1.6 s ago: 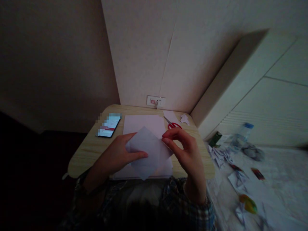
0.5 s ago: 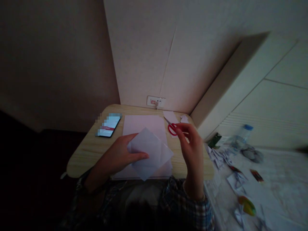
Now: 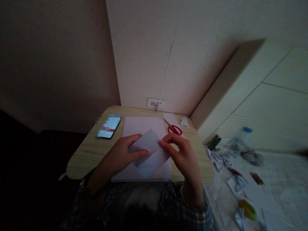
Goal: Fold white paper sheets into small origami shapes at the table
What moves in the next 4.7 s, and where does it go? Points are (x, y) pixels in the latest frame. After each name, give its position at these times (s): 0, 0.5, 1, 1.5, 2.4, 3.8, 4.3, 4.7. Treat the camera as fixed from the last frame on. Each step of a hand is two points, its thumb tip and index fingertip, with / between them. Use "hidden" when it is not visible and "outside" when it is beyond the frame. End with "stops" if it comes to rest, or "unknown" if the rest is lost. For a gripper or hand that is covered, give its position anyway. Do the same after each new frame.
folded white origami paper: (149, 153) (151, 152) (155, 143) (150, 147) (145, 148) (148, 136) (141, 134) (152, 146)
left hand: (151, 151)/(149, 146) (146, 143)/(143, 148) (138, 137)/(137, 139) (145, 140)/(146, 142) (141, 138)/(140, 141) (141, 132)/(134, 124) (134, 129)/(118, 109) (136, 128)/(145, 127)
right hand: (159, 141)/(162, 149) (159, 141)/(162, 149) (172, 135)/(173, 143) (156, 141)/(156, 139) (164, 138)/(162, 139) (163, 136)/(168, 127) (154, 149)/(146, 140) (166, 135)/(164, 133)

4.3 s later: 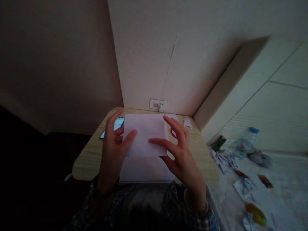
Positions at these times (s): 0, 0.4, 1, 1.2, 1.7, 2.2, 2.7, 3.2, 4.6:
folded white origami paper: (144, 135) (155, 147) (153, 146) (153, 148) (138, 141) (155, 144) (157, 150) (159, 136) (154, 140)
left hand: (138, 130)/(122, 111) (139, 130)/(148, 128) (151, 141)/(152, 144) (152, 142)/(152, 146) (130, 130)/(130, 135) (147, 139)/(150, 138) (148, 143)/(152, 146) (142, 130)/(143, 131) (141, 136)/(139, 125)
right hand: (157, 151)/(149, 142) (169, 136)/(167, 134) (159, 141)/(159, 143) (157, 143)/(157, 145) (179, 137)/(181, 139) (163, 141)/(164, 143) (164, 142)/(163, 145) (175, 144)/(174, 149) (174, 136)/(178, 134)

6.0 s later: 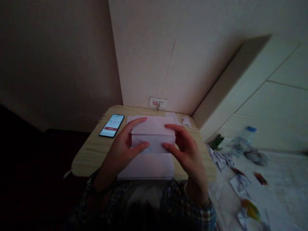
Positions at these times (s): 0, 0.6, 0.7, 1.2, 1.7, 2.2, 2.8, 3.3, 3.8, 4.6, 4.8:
folded white origami paper: (153, 139) (156, 137) (155, 135) (156, 140) (156, 144) (157, 147) (153, 144) (152, 142) (154, 142) (167, 139) (159, 141)
left hand: (149, 142)/(145, 120) (147, 138)/(151, 134) (147, 138)/(149, 134) (150, 142)/(153, 140) (153, 143)/(158, 144) (154, 145)/(156, 150) (147, 138)/(145, 141) (147, 138)/(146, 141) (147, 137)/(147, 141) (135, 133)/(136, 131) (150, 141)/(150, 138)
right hand: (162, 144)/(165, 127) (167, 139)/(168, 129) (168, 139)/(170, 127) (171, 135)/(171, 137) (169, 136)/(170, 139) (164, 138)/(166, 140) (164, 140)/(165, 143) (163, 140)/(163, 142) (165, 137)/(164, 139) (180, 137)/(180, 140) (172, 138)/(173, 142)

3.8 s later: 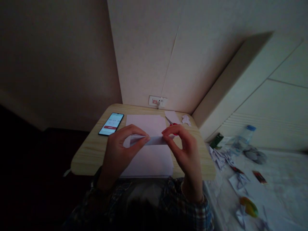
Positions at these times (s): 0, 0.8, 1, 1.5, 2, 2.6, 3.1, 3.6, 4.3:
folded white origami paper: (153, 141) (167, 138) (159, 140) (153, 136) (152, 137) (147, 136) (145, 134) (146, 135) (150, 143)
left hand: (146, 136)/(146, 140) (134, 131)/(136, 130) (149, 140)/(149, 137) (153, 138)/(150, 131) (148, 136)/(148, 139) (142, 132)/(143, 133) (143, 130)/(143, 131) (143, 130)/(145, 130) (148, 137)/(150, 146)
right hand: (164, 136)/(164, 138) (179, 136)/(180, 139) (172, 137)/(172, 141) (159, 137)/(162, 144) (158, 137)/(162, 145) (157, 138)/(162, 140) (164, 136)/(170, 125) (161, 140)/(167, 137) (161, 140)/(152, 135)

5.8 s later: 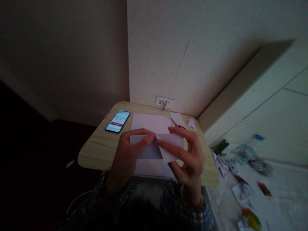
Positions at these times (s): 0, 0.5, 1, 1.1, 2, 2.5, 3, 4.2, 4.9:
folded white origami paper: (157, 146) (154, 144) (160, 141) (162, 143) (163, 149) (164, 149) (154, 132) (160, 135) (160, 138)
right hand: (169, 154)/(159, 142) (171, 160)/(165, 135) (172, 140)/(173, 144) (173, 139)/(174, 143) (180, 136)/(178, 148) (173, 137)/(173, 141) (161, 156)/(160, 147) (171, 140)/(172, 143) (167, 141)/(171, 141)

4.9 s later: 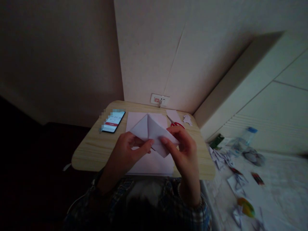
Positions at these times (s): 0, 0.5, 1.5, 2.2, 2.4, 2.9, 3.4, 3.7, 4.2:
folded white origami paper: (154, 134) (152, 134) (153, 134) (151, 135) (151, 135) (145, 145) (142, 149) (142, 150) (153, 134)
left hand: (155, 141)/(152, 143) (154, 137)/(153, 134) (147, 129)/(144, 135) (152, 131)/(148, 136) (151, 130)/(148, 135) (154, 135)/(151, 136) (152, 136)/(149, 137) (152, 135)/(149, 139) (152, 132)/(150, 134)
right hand: (161, 137)/(165, 137) (163, 135)/(163, 142) (159, 138)/(163, 150) (157, 139)/(159, 149) (157, 137)/(160, 148) (153, 146)/(160, 156) (151, 150)/(158, 160) (152, 151)/(159, 160) (160, 136)/(161, 145)

